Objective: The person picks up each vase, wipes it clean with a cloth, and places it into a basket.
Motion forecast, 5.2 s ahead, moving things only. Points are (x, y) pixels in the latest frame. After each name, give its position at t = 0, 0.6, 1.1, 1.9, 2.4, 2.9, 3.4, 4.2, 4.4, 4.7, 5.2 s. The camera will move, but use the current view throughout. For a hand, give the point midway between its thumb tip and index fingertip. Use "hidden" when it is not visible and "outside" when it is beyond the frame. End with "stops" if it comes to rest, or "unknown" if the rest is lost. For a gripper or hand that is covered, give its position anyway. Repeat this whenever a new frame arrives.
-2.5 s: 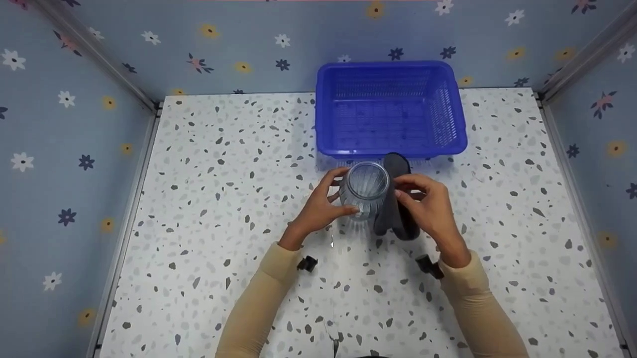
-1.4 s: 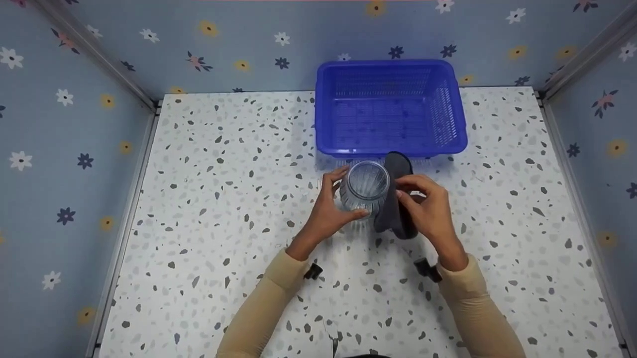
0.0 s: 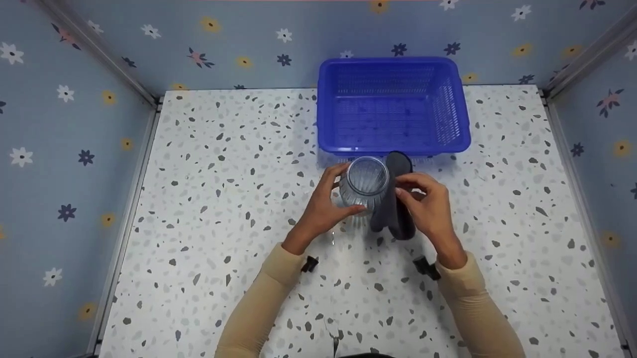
dark grey cloth: (394, 199) (394, 194) (391, 201) (385, 222) (384, 219) (397, 196) (395, 198) (386, 218) (385, 222) (385, 221) (392, 203)
right hand: (389, 180) (387, 176) (389, 183) (381, 195) (381, 193) (387, 177) (387, 178) (381, 193) (380, 195) (380, 194) (388, 181)

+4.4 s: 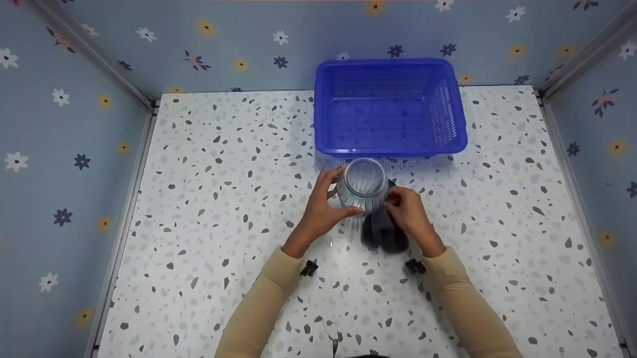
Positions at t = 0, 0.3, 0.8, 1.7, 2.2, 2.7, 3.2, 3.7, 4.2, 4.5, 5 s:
dark grey cloth: (383, 223) (383, 222) (390, 204) (390, 199) (385, 217) (384, 222) (389, 209) (393, 196) (391, 198) (388, 205) (384, 222)
right hand: (377, 196) (378, 196) (386, 182) (386, 180) (379, 192) (377, 196) (384, 185) (384, 176) (386, 179) (385, 184) (378, 195)

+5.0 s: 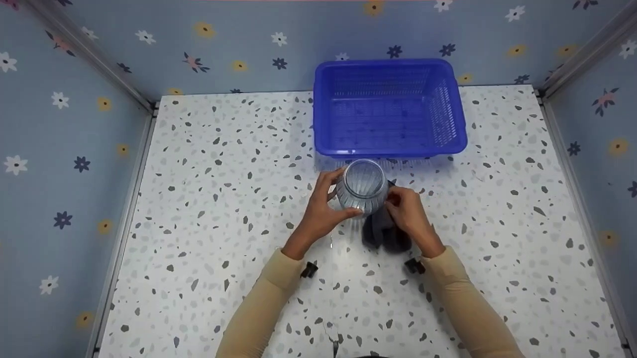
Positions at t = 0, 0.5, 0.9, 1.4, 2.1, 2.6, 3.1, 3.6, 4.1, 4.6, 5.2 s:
dark grey cloth: (384, 223) (385, 218) (388, 207) (392, 197) (387, 209) (382, 223) (384, 218) (391, 198) (393, 195) (388, 203) (384, 222)
right hand: (377, 196) (380, 191) (385, 184) (385, 178) (385, 187) (377, 196) (380, 192) (386, 178) (383, 176) (386, 182) (378, 194)

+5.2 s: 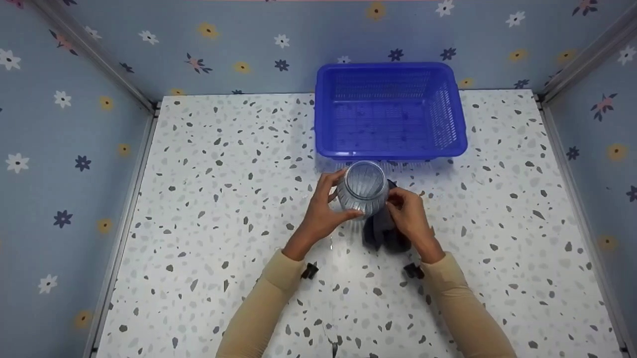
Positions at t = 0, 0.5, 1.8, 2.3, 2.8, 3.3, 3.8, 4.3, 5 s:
dark grey cloth: (384, 224) (384, 221) (389, 209) (384, 224) (385, 220) (393, 199) (392, 200) (386, 220) (385, 224)
right hand: (379, 196) (380, 194) (385, 186) (378, 197) (379, 194) (385, 178) (385, 180) (380, 193) (377, 196)

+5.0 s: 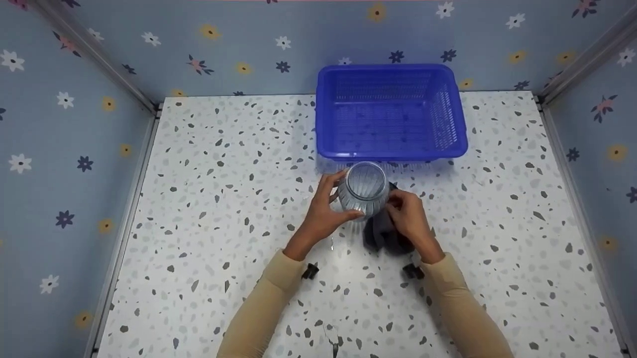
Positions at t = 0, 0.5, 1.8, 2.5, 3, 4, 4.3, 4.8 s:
dark grey cloth: (385, 225) (391, 206) (385, 222) (386, 220) (395, 198) (386, 221) (385, 226) (388, 218)
right hand: (378, 197) (388, 183) (381, 196) (382, 194) (385, 180) (381, 195) (379, 200) (383, 191)

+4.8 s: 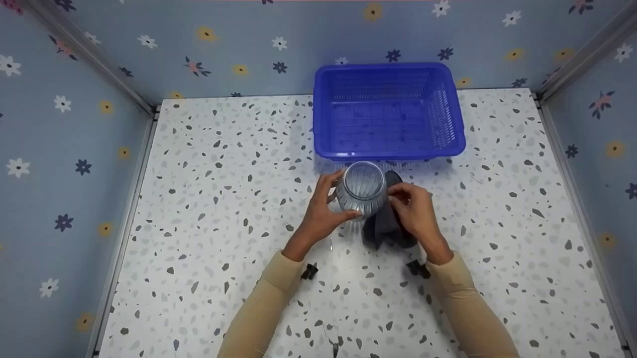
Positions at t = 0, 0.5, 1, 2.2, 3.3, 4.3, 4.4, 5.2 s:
dark grey cloth: (386, 217) (393, 196) (391, 201) (384, 224) (390, 198) (384, 225) (384, 225) (391, 198)
right hand: (381, 191) (383, 178) (385, 181) (376, 198) (384, 181) (377, 201) (378, 199) (382, 177)

